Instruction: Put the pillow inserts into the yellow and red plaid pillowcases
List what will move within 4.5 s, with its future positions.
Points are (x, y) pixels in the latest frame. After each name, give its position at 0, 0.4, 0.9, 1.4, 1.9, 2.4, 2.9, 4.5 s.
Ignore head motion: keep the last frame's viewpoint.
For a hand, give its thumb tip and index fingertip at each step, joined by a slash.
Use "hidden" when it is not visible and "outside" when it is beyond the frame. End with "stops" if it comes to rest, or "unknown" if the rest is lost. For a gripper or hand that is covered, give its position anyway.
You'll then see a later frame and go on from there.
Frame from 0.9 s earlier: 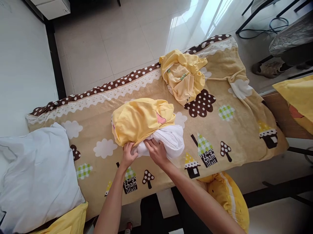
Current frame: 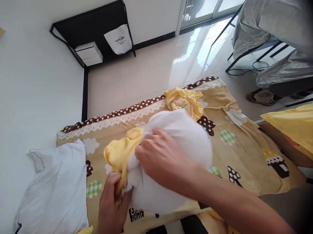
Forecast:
yellow bunny pillowcase: (122, 151) (119, 162) (118, 168) (133, 177) (138, 177) (134, 163) (127, 164) (166, 153)
white pillow insert: (171, 156) (147, 164) (142, 171) (144, 213) (148, 215) (140, 200) (124, 199) (156, 198)
left hand: (129, 183)/(127, 177) (118, 185)/(120, 189) (124, 204)/(126, 198) (113, 221)/(115, 215) (129, 195)/(136, 187) (125, 177)/(130, 171) (112, 182)/(114, 180) (121, 199)/(120, 202)
right hand: (138, 150)/(141, 158) (124, 186)/(127, 184) (124, 197)/(117, 188) outside/(135, 214) outside/(138, 213) (135, 182)/(134, 175) (116, 197)/(119, 176) (187, 172)/(187, 174)

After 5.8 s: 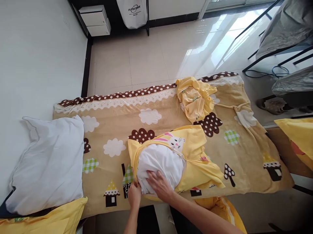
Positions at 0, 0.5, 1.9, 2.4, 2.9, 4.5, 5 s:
yellow bunny pillowcase: (183, 155) (183, 156) (168, 151) (160, 158) (154, 165) outside hidden
white pillow insert: (161, 166) hidden (166, 171) (155, 181) (153, 191) hidden hidden
left hand: (137, 182)/(138, 185) (139, 188)/(140, 198) (133, 174)/(134, 174) (119, 179)/(121, 180) (119, 195)/(122, 192) unknown

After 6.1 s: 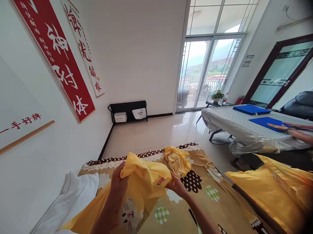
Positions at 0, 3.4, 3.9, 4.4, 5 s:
yellow bunny pillowcase: (134, 198) (105, 193) (139, 188) (164, 184) (140, 177)
white pillow insert: hidden hidden hidden (176, 209) (150, 205)
right hand: (164, 185)/(164, 172) (168, 169)/(166, 170) (143, 160)/(149, 167) (148, 169)/(145, 170) (171, 155)/(166, 150)

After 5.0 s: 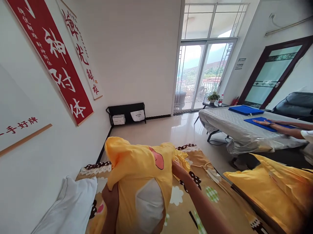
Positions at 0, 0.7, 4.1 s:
yellow bunny pillowcase: (139, 179) (142, 187) (159, 210)
white pillow insert: (149, 207) (141, 218) (165, 203)
left hand: (117, 177)/(115, 177) (107, 173)/(109, 186) (139, 215)/(133, 212)
right hand: (169, 155)/(164, 151) (157, 164)/(156, 163) unknown

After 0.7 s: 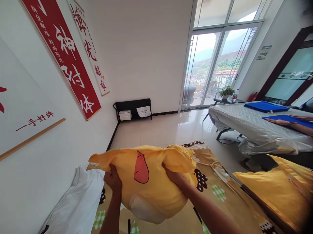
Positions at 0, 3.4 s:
yellow bunny pillowcase: (147, 181) (163, 204)
white pillow insert: (146, 209) (169, 198)
left hand: (114, 166)/(116, 177) (144, 207)/(138, 204)

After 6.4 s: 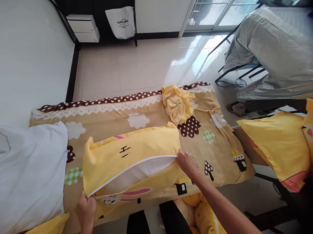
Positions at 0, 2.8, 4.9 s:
yellow bunny pillowcase: (133, 166) (131, 151) (135, 153)
white pillow insert: (137, 174) (136, 162) hidden
left hand: (90, 192)/(93, 190) (144, 150)/(143, 152) unknown

